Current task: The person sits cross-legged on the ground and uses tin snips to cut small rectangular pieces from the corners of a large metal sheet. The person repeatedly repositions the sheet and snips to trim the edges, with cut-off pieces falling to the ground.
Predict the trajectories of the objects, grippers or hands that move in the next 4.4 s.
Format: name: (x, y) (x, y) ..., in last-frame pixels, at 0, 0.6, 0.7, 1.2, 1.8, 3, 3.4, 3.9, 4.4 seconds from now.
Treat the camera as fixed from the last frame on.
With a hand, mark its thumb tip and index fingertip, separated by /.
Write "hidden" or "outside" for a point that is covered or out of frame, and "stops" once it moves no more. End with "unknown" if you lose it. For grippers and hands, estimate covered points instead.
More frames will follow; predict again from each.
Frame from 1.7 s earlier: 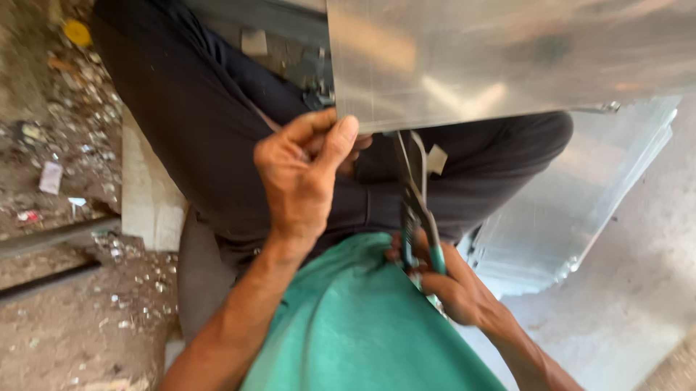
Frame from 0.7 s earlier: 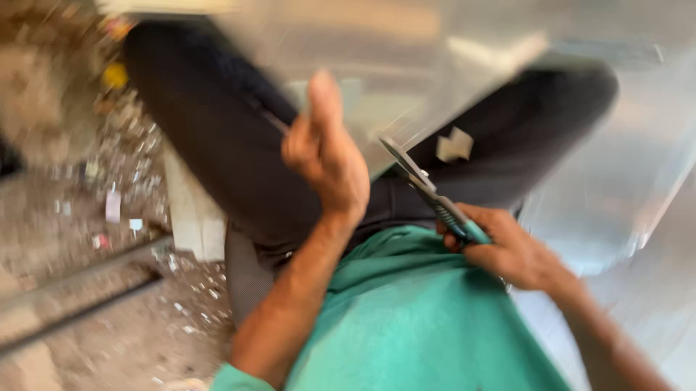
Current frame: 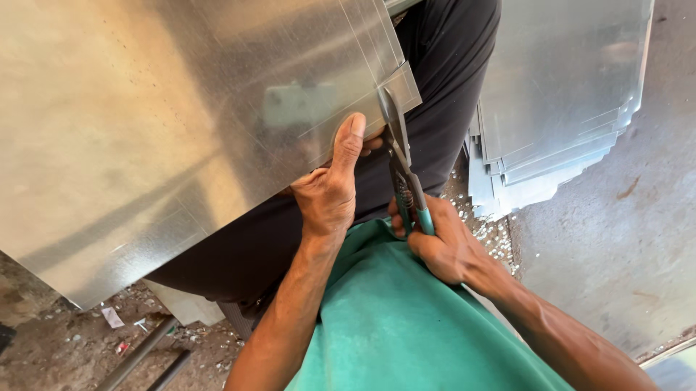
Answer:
green-handled tin snips: (403, 168) (408, 164) (396, 180) (360, 201) (346, 189) (418, 174) (425, 185) (413, 190) (432, 185)
large metal sheet: (185, 119) (130, 127) (139, 126) (305, 85) (304, 88) (211, 122) (149, 102) (97, 99) (144, 68)
left hand: (359, 130)/(357, 115) (310, 153)/(299, 142) (156, 214)/(162, 201) (236, 198)/(238, 186) (209, 153)/(228, 174) (393, 136)/(389, 123) (358, 136)/(336, 127) (374, 181)/(361, 169) (389, 199)/(371, 183)
right hand: (413, 238)/(396, 216) (434, 218)/(429, 215) (433, 222)/(429, 221) (405, 283)/(362, 242) (376, 250)/(375, 252) (412, 234)/(405, 225) (447, 226)/(441, 218) (442, 237)/(425, 227) (445, 236)/(428, 218)

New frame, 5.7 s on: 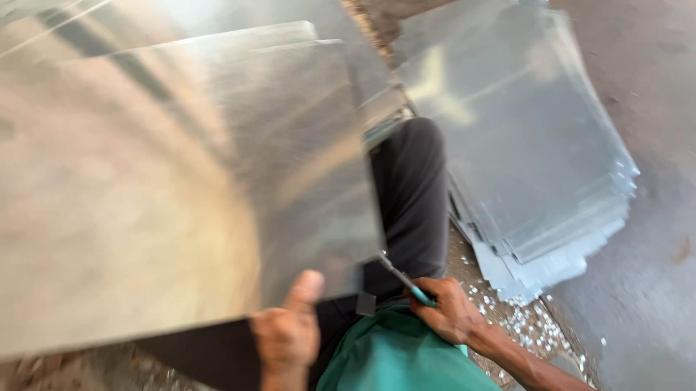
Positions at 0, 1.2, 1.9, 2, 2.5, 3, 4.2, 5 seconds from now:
green-handled tin snips: (406, 279) (389, 241) (340, 311) (328, 306) (331, 295) (388, 274) (417, 249) (337, 304)
large metal sheet: (185, 195) (481, 148) stops
large metal sheet: (185, 24) (157, 165) (264, 189) (267, 194) (267, 205) (187, 282) (204, 273) (295, 207)
left hand: (320, 284)/(303, 264) (180, 298)/(143, 289) (227, 328)/(232, 317) (227, 327)/(234, 315) (223, 331)/(230, 319) (237, 301)/(262, 316) (332, 246)/(325, 240) (250, 320)/(250, 310)
right hand: (420, 309)/(413, 301) (418, 289)/(414, 285) (392, 382)/(349, 349) (377, 378)/(340, 343) (368, 345)/(364, 340) (432, 319)/(397, 301) (440, 290)/(433, 289) (383, 369)/(347, 334)

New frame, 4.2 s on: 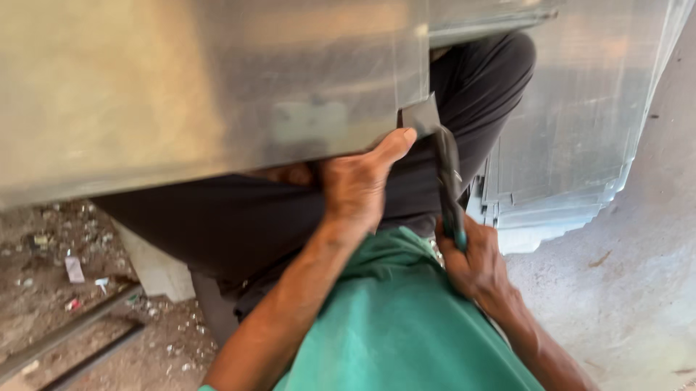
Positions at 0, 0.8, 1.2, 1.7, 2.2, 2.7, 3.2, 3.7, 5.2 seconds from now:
green-handled tin snips: (449, 187) (361, 197) (368, 191) (455, 202) (427, 177) (436, 188) (435, 187) (357, 193) (420, 163)
large metal sheet: (212, 85) (372, 68) (364, 69) (249, 66) (276, 69) (220, 76) (225, 71) (361, 57) (245, 82)
left hand: (399, 133)/(388, 124) (284, 162)/(285, 152) (270, 145)/(279, 158) (362, 122)/(361, 141) (416, 121)/(411, 109) (417, 107)/(400, 96) (73, 169)/(110, 138) (262, 156)/(262, 141) (395, 113)/(389, 101)
right hand: (451, 234)/(442, 230) (387, 279)/(353, 232) (383, 255)/(376, 253) (441, 259)/(426, 229) (418, 245)/(402, 216) (448, 233)/(443, 225) (443, 246)/(436, 247) (390, 277)/(354, 240) (418, 236)/(397, 204)

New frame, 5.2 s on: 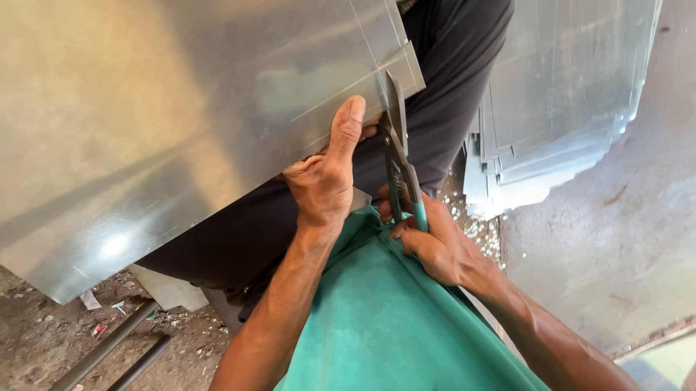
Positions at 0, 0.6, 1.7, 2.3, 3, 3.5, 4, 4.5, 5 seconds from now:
green-handled tin snips: (400, 157) (416, 171) (320, 183) (396, 197) (421, 158) (411, 181) (412, 216) (422, 144) (404, 150)
large metal sheet: (185, 109) (141, 137) (270, 69) (175, 109) (238, 75) (171, 81) (246, 24) (625, 35) (568, 61)
left hand: (358, 113)/(350, 101) (343, 109)/(325, 103) (215, 172)/(213, 160) (218, 142)/(246, 176) (400, 98)/(394, 88) (359, 117)/(341, 105) (398, 174)/(381, 137) (574, 115)/(564, 103) (164, 101)/(119, 56)
right hand: (407, 236)/(382, 203) (442, 217)/(434, 213) (360, 260)/(335, 234) (425, 260)/(397, 229) (417, 239)/(395, 206) (445, 223)/(439, 212) (413, 239)/(406, 229) (423, 234)/(417, 230) (425, 209)/(419, 205)

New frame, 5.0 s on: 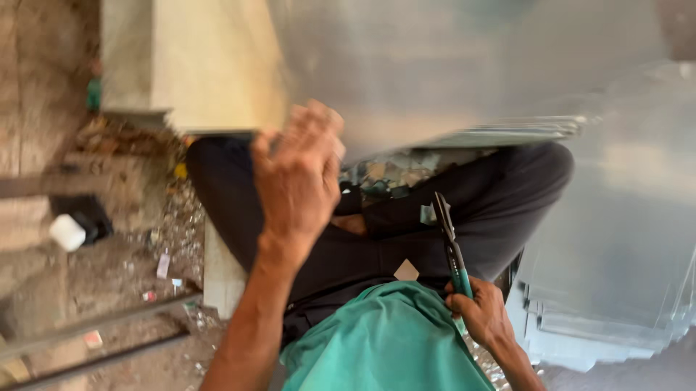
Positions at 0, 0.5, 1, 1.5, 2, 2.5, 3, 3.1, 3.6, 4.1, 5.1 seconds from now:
green-handled tin snips: (452, 248) (394, 262) (374, 233) (385, 236) (471, 259) (459, 247) (475, 259) (452, 257) (412, 250) (393, 238) (477, 256)
large metal sheet: (424, 60) (425, 109) (413, 130) (425, 134) (334, 152) (332, 155) (309, 139) (309, 142) (443, 145) (442, 145) (346, 155)
left hand: (330, 145)/(322, 117) (302, 198)/(307, 189) (310, 195)/(314, 188) (293, 138)/(302, 174) (438, 198)/(442, 192) (443, 198)/(443, 191) (432, 188)/(433, 188) (343, 182)/(355, 183) (340, 195)/(342, 193) (345, 189)/(345, 188) (468, 200)/(468, 192)
right hand: (456, 304)/(451, 300) (416, 333)/(386, 297) (388, 307)/(368, 266) (397, 300)/(394, 297) (449, 324)/(436, 288) (442, 303)/(433, 289) (468, 305)/(461, 303) (465, 309)/(461, 309) (422, 331)/(400, 294) (400, 306)/(383, 275) (457, 325)/(443, 286)

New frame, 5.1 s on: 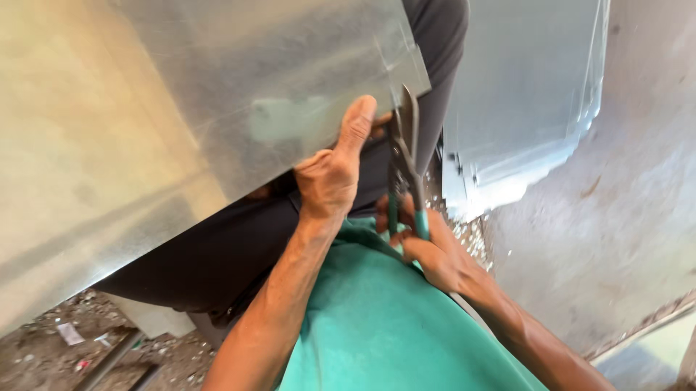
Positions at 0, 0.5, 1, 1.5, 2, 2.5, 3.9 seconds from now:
green-handled tin snips: (406, 165) (393, 158) (407, 164) (371, 192) (308, 195) (324, 184) (426, 162)
large metal sheet: (190, 114) (175, 119) (144, 84) (289, 35) (254, 63) (275, 63) (103, 64)
left hand: (369, 114)/(367, 100) (355, 119)/(351, 109) (228, 168)/(234, 159) (235, 163)/(242, 158) (207, 195)/(202, 185) (118, 108)/(177, 160) (238, 128)/(253, 116)
right hand: (413, 250)/(384, 213) (397, 224)/(391, 219) (429, 212)/(422, 214) (404, 259)/(378, 243) (360, 279)/(316, 242) (364, 256)/(355, 252) (434, 222)/(425, 213)

